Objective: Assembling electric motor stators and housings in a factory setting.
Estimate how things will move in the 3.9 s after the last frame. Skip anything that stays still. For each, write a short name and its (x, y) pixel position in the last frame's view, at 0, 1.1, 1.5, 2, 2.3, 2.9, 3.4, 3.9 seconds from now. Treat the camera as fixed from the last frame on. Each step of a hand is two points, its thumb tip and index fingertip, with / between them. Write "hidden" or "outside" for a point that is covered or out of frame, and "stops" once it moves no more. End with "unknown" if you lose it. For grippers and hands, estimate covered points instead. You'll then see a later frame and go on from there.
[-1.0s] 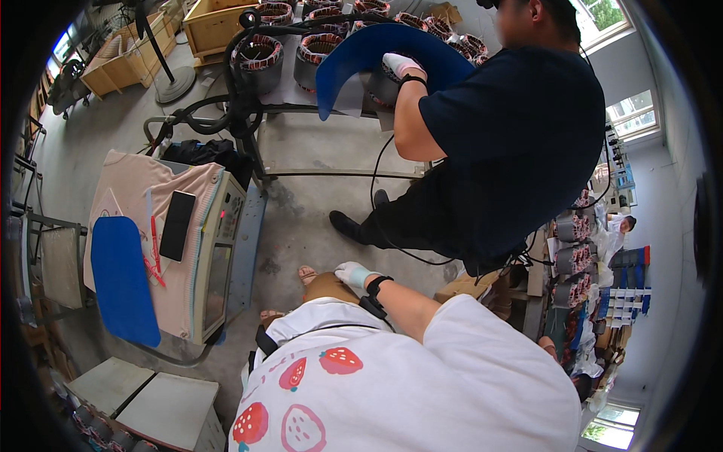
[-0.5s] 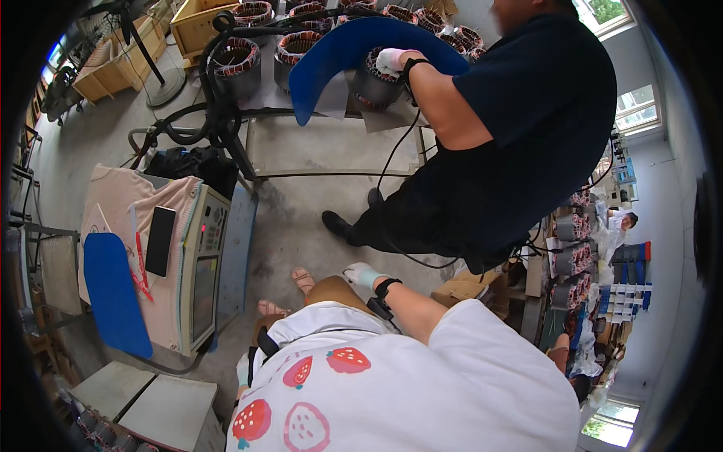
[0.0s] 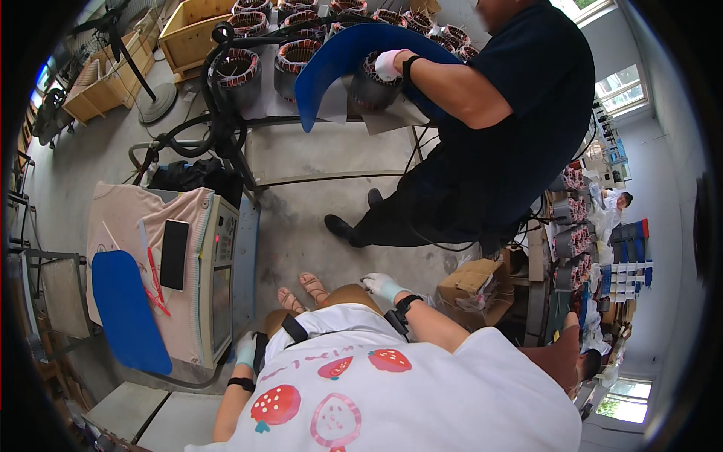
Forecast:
right hand: (365, 281)/(363, 281) (372, 225)/(361, 212) (378, 268)/(369, 255) (368, 286)/(363, 275) (448, 317)/(442, 315) outside/(426, 451) outside outside

